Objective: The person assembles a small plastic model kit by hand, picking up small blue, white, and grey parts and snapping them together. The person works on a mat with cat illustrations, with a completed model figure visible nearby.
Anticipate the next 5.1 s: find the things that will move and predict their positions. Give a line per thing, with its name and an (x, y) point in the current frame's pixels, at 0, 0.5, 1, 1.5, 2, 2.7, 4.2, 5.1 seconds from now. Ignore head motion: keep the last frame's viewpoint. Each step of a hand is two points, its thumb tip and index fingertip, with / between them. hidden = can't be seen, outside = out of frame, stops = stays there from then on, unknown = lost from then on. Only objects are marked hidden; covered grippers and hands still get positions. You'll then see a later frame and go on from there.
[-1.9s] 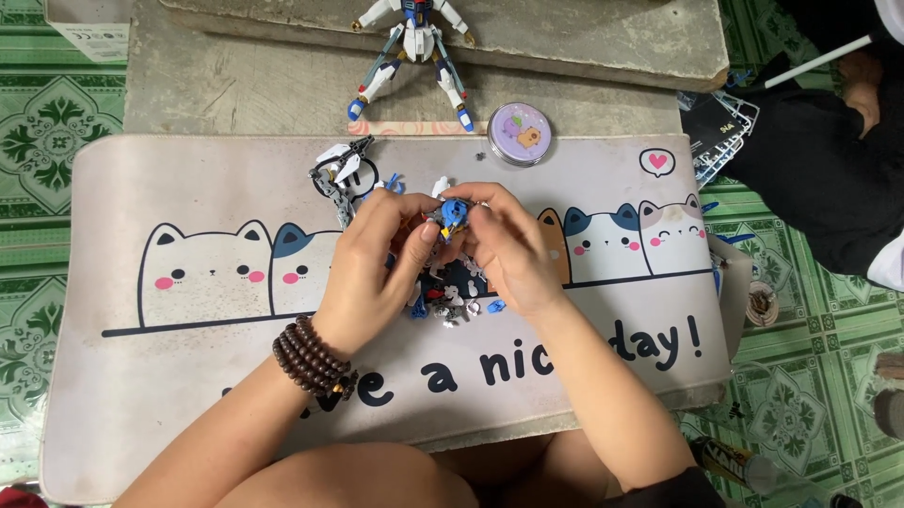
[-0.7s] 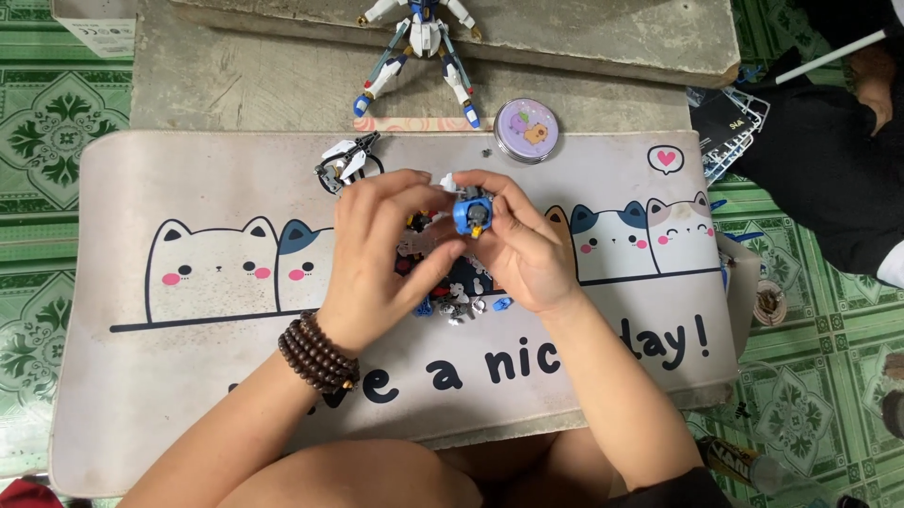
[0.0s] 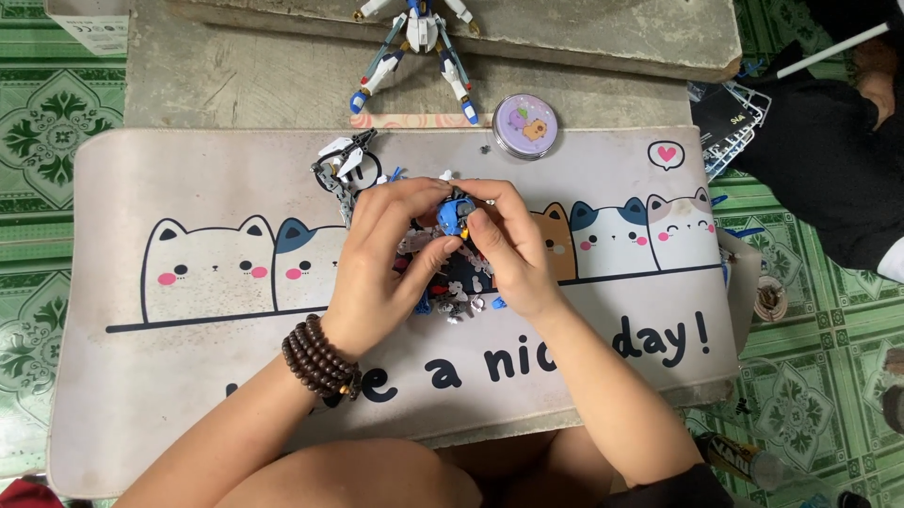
blue and grey model torso assembly: (455, 216) (458, 219) (455, 216) (454, 220) (462, 222) stops
left hand: (459, 236)/(451, 191) (460, 239)/(454, 191) (452, 237)/(451, 184) (445, 240)/(452, 198) (449, 238)/(454, 212) (464, 252)/(453, 238) (456, 251)/(441, 213) (451, 231)/(454, 215)
right hand: (477, 217)/(456, 191) (480, 217)/(465, 204) (479, 211)/(451, 172) (464, 238)/(451, 191) (475, 235)/(446, 191) (482, 230)/(441, 212) (487, 215)/(444, 181) (483, 220)/(460, 203)

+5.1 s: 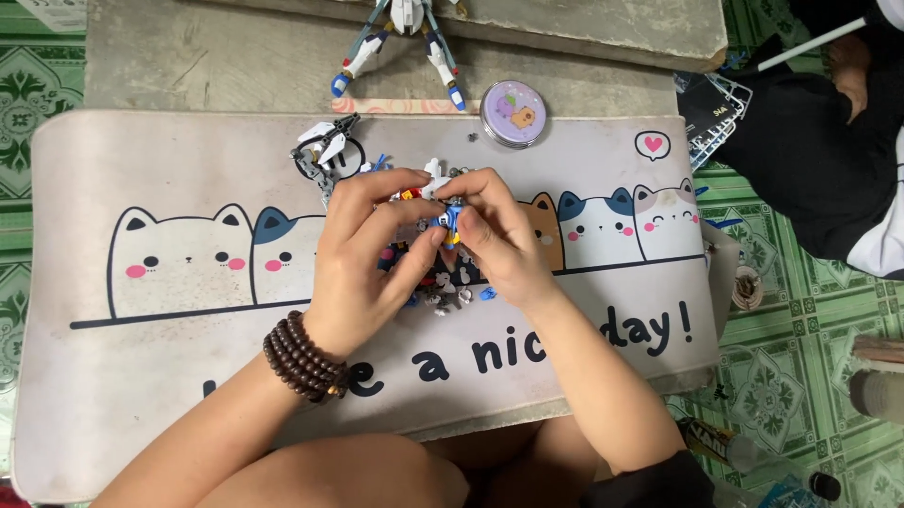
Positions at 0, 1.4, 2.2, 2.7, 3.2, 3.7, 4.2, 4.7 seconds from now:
blue and grey model torso assembly: (452, 222) (445, 217) (441, 222) (454, 225) (442, 222) (432, 222) stops
left hand: (438, 225)/(442, 208) (438, 236)/(433, 185) (436, 239)/(438, 190) (442, 246)/(445, 199) (449, 248)/(443, 191) (442, 239)/(424, 191) (451, 243)/(428, 191) (448, 238)/(431, 187)
right hand: (471, 213)/(447, 194) (447, 244)/(439, 194) (460, 229)/(432, 184) (488, 216)/(440, 197) (486, 217)/(444, 180) (467, 225)/(448, 184) (464, 222)/(445, 199) (459, 221)/(445, 205)

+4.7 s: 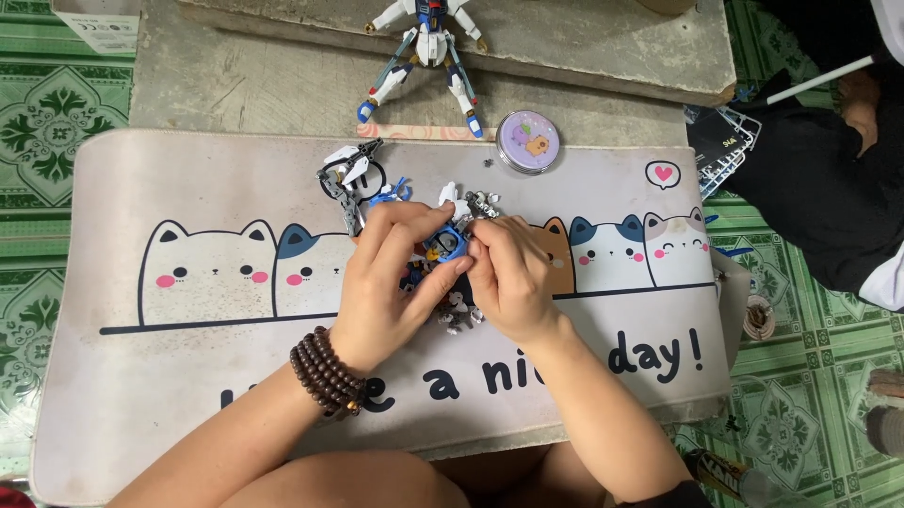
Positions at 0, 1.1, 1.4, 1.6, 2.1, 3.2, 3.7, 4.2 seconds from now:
blue and grey model torso assembly: (448, 244) (460, 254) (463, 255) (462, 256) (464, 249) (462, 241) (455, 247) (459, 229)
left hand: (465, 255)/(451, 207) (470, 268)/(459, 229) (465, 269)/(468, 233) (466, 270)/(468, 232) (469, 266)/(471, 222) (465, 266)/(455, 212) (446, 255)/(450, 227) (428, 240)/(457, 242)
right hand: (476, 239)/(463, 225) (490, 252)/(468, 231) (498, 245)/(467, 243) (502, 245)/(471, 247) (506, 235)/(476, 258) (504, 236)/(477, 250) (472, 270)/(485, 217) (478, 242)/(468, 195)

